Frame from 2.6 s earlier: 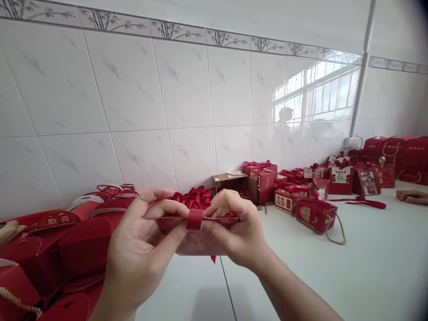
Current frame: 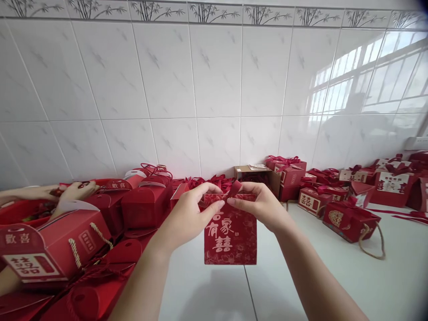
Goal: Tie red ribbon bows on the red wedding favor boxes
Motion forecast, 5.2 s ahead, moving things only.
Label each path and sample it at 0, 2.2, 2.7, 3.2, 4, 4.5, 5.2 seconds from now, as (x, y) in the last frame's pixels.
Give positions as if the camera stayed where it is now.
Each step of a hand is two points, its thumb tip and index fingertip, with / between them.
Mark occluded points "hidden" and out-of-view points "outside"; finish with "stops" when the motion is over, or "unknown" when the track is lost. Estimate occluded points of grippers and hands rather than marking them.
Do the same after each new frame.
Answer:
red favor box with gold characters: (231, 231) outside outside outside hidden hidden hidden
plain red favor box: (179, 193) (179, 193) (179, 193) (179, 193) (219, 202) (229, 205) (194, 188)
right hand: (229, 200)/(227, 199) (288, 168)/(305, 157) (282, 169)/(295, 159) (236, 214)/(235, 212) (234, 188)/(236, 175) (239, 185)/(243, 165) (252, 169)/(255, 167)

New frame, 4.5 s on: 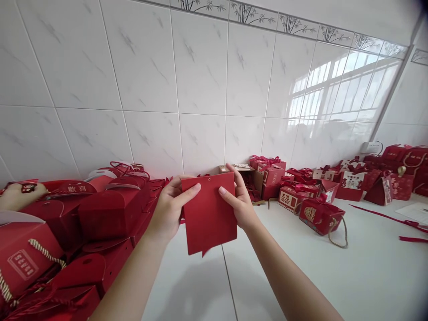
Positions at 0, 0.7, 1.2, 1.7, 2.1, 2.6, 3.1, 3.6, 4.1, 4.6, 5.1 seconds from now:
plain red favor box: (209, 213) (172, 198) (181, 208) (192, 226) (189, 227) (190, 238) (201, 233) stops
white wedding couple card: (241, 167) (240, 167) (232, 156) (249, 149) (243, 161) (203, 202) (201, 203) (203, 207) stops
left hand: (202, 184)/(198, 182) (159, 170)/(154, 179) (173, 173)/(165, 187) (188, 184)/(177, 196) (188, 178)/(182, 187) (176, 176)/(175, 174) (185, 175)/(186, 186) (195, 181)/(191, 182) (200, 182)/(192, 181) (199, 182)/(189, 176) (201, 183)/(194, 181)
right hand: (222, 189)/(227, 167) (237, 170)/(239, 168) (239, 158)/(238, 155) (264, 163)/(264, 159) (242, 175)/(243, 161) (226, 201)/(219, 166) (215, 183)/(217, 182) (212, 185)/(217, 174) (215, 186)/(220, 180) (214, 187)/(219, 176) (216, 187)/(220, 182)

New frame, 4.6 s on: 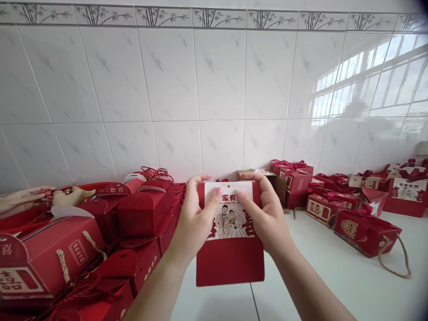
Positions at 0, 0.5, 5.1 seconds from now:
right hand: (238, 191)/(242, 179) (240, 190)/(244, 185) (258, 184)/(255, 182)

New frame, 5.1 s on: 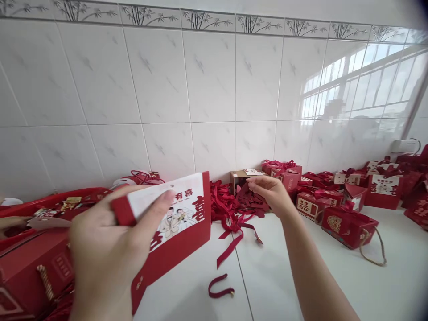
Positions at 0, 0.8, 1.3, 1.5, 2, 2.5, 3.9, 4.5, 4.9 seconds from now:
plain red favor box: hidden (211, 229) (213, 234) (210, 236) (207, 229) (212, 233) (219, 281) (214, 250) (213, 244)
white wedding couple card: hidden (216, 215) (217, 220) (217, 221) (214, 211) (218, 217) (226, 246) (220, 235) (219, 230)
red ribbon with brass fastener: (242, 193) (228, 232) (229, 231) (227, 231) (226, 227) (225, 222) (223, 262) (226, 242) (227, 241)
right hand: (249, 186)/(246, 184) (235, 220)/(225, 224) (237, 218)/(229, 219) (240, 217)/(230, 223) (236, 220)/(228, 223) (233, 218)/(230, 214) (240, 225)/(236, 232) (238, 231)/(235, 236) (240, 230)/(236, 233)

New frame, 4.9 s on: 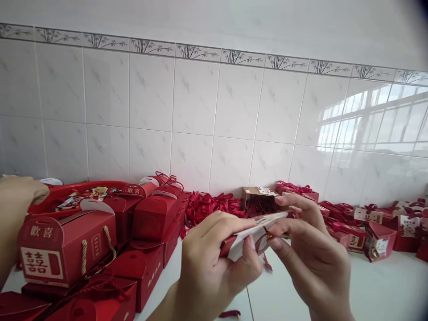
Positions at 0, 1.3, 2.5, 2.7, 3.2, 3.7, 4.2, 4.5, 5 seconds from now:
plain red favor box: (249, 243) (251, 273) (248, 270) (245, 270) (246, 246) (260, 246) (272, 242) (281, 248) (269, 267)
white wedding couple card: (254, 232) (250, 243) (250, 237) (249, 236) (248, 228) (262, 237) (277, 226) (279, 236) (274, 260)
red ribbon with brass fastener: (259, 243) (250, 261) (249, 252) (245, 249) (248, 242) (264, 267) (255, 228) (247, 216) (242, 239)
left hand: (251, 238)/(258, 231) (247, 213)/(243, 222) (250, 217)/(244, 214) (247, 215)/(244, 219) (248, 223)/(252, 222) (257, 234)/(263, 231) (252, 242)/(235, 226) (226, 216)/(226, 222) (244, 229)/(253, 225)
right hand: (271, 236)/(270, 237) (264, 235)/(264, 237) (263, 228)/(261, 229) (258, 225)/(257, 227) (259, 223)/(256, 223) (265, 227)/(278, 204) (283, 211)/(294, 212) (282, 220)/(293, 220) (271, 261)/(290, 248)

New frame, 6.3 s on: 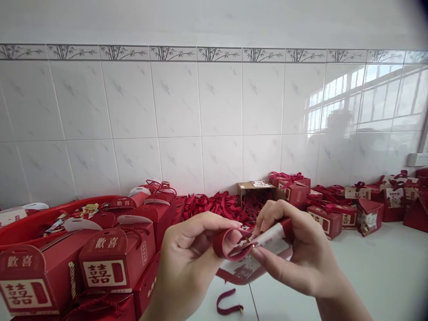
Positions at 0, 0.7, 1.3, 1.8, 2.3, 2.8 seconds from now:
plain red favor box: (253, 257) (256, 245) (257, 242) (257, 247) (256, 250) (235, 272)
white wedding couple card: (255, 251) (265, 240) (264, 249) (267, 254) (261, 257) (234, 246)
red ribbon with brass fastener: (223, 243) (236, 268) (229, 272) (228, 271) (225, 251) (221, 209)
left hand: (239, 234)/(245, 231) (239, 258)/(253, 255) (235, 253)/(220, 236) (230, 252)/(209, 243) (234, 250)/(232, 229) (225, 214)/(220, 198)
right hand: (252, 253)/(267, 239) (256, 251)/(269, 239) (252, 261)/(256, 240) (251, 262)/(245, 245) (252, 256)/(246, 246) (232, 221)/(233, 221)

